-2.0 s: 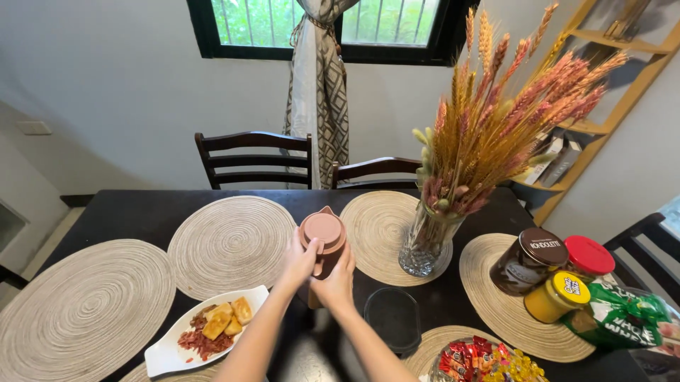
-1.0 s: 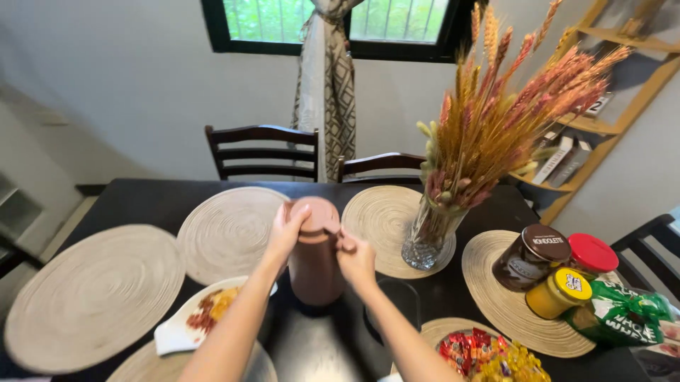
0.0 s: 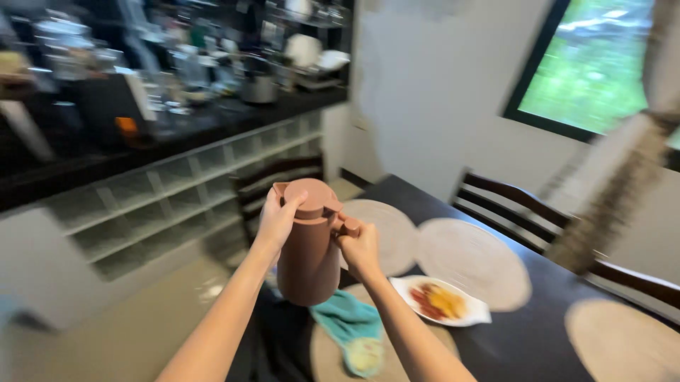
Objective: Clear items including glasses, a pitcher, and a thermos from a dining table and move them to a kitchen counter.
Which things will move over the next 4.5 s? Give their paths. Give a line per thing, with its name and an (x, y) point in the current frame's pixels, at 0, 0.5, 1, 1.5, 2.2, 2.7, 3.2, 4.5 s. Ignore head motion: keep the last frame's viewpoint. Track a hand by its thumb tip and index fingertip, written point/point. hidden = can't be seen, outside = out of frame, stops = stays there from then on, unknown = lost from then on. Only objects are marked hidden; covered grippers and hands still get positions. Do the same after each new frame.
pink thermos jug: (309, 244) (200, 247) (200, 200) (174, 158) (182, 99) (201, 92) (204, 97) (166, 81)
left hand: (302, 192)/(297, 185) (184, 194)/(176, 188) (181, 160)/(174, 157) (160, 122)/(155, 119) (181, 80)/(179, 78) (200, 77)/(196, 75) (203, 81)/(199, 78) (240, 98)/(240, 84)
right hand: (336, 233)/(336, 212) (239, 231)/(231, 207) (232, 192)/(224, 172) (205, 155)/(201, 144) (209, 104)/(206, 95) (224, 101)/(222, 93) (227, 108)/(226, 100) (250, 109)/(277, 108)

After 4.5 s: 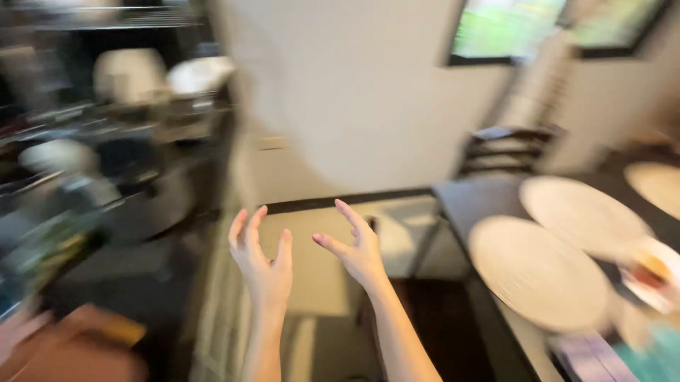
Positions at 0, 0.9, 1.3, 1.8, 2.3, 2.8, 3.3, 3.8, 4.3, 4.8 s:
left hand: (287, 235)/(263, 211) outside outside outside outside outside outside (677, 258)/(642, 251) (678, 253)/(652, 250) outside
right hand: (317, 239)/(339, 203) outside outside outside outside outside outside outside outside outside

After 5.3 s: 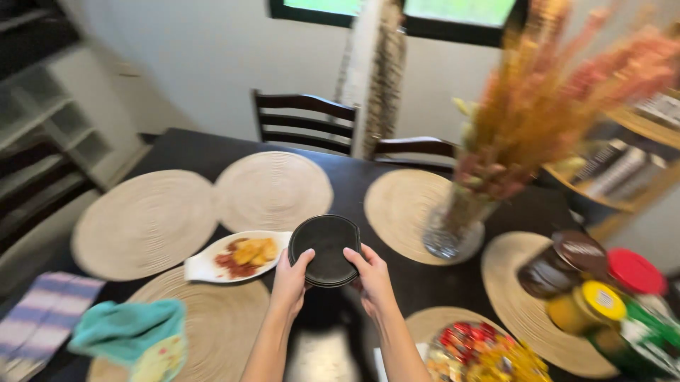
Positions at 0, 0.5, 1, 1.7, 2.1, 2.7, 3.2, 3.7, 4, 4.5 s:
round container with black lid: (325, 250) (113, 294) outside outside outside hidden hidden hidden hidden outside
left hand: (311, 251)/(309, 242) (105, 299)/(102, 291) outside outside outside unknown
right hand: (348, 251)/(346, 242) (146, 279)/(149, 268) outside outside outside unknown

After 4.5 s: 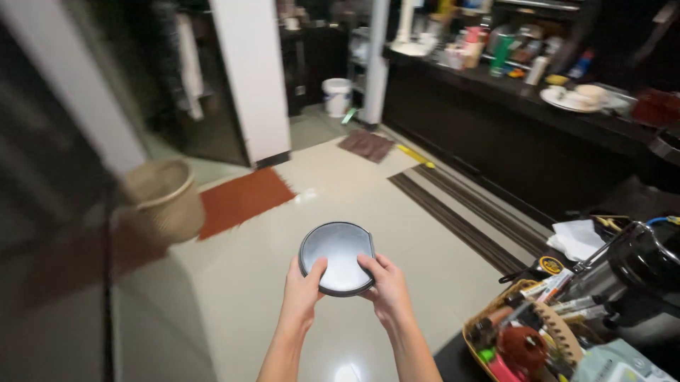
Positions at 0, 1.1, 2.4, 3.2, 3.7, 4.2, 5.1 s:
round container with black lid: (337, 258) (425, 149) (545, 147) (569, 180) (575, 182) (585, 172) hidden
left hand: (321, 261)/(317, 253) (417, 149)/(418, 150) (538, 152)/(539, 155) (563, 182)/(559, 183) (568, 182)/(562, 181) (582, 170)/(588, 159) (543, 227)/(567, 226)
right hand: (363, 258)/(358, 258) (439, 154)/(440, 157) (553, 156)/(557, 158) (578, 188)/(581, 196) (583, 190)/(586, 203) (601, 196)/(607, 208) (527, 230)/(529, 251)

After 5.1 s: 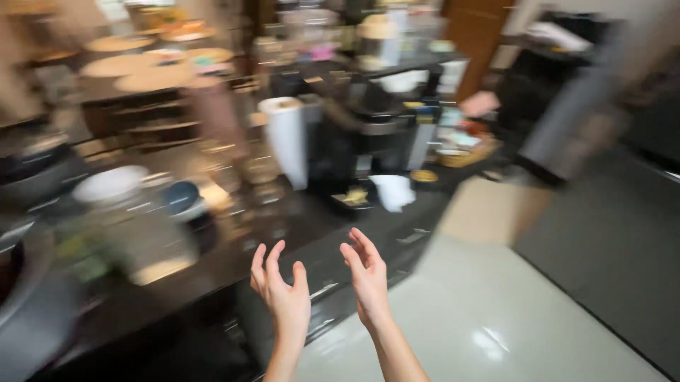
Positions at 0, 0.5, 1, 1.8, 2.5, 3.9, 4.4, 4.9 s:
left hand: (299, 263)/(281, 242) (501, 231)/(490, 209) (569, 172)/(564, 153) (547, 88)/(541, 77) (443, 51)/(439, 43) (285, 24)/(279, 19) (235, 15)/(228, 11) (199, 21)/(192, 19)
right hand: (344, 246)/(353, 228) (569, 236)/(570, 224) (631, 178)/(634, 172) (579, 91)/(574, 89) (461, 45)/(456, 42) (287, 17)/(280, 16) (238, 8)/(231, 8) (203, 11)/(198, 12)

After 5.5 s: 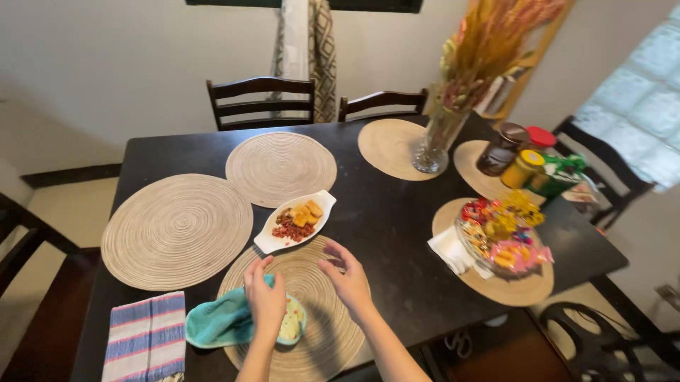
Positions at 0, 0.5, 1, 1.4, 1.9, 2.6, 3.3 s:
white oval dish of food: (296, 222) (296, 222) (296, 222) (296, 222) (296, 222) (296, 222) (295, 243)
left hand: (277, 272)/(269, 259) (277, 234)/(272, 224) (273, 209)/(268, 205) (269, 209)/(262, 205) (261, 210)/(260, 211) (289, 230)/(286, 229) (248, 266)/(238, 266)
right hand: (320, 261)/(326, 242) (307, 223)/(308, 209) (296, 205)/(292, 193) (289, 206)/(285, 194) (289, 209)/(288, 201) (295, 220)/(297, 217) (332, 209)/(332, 205)

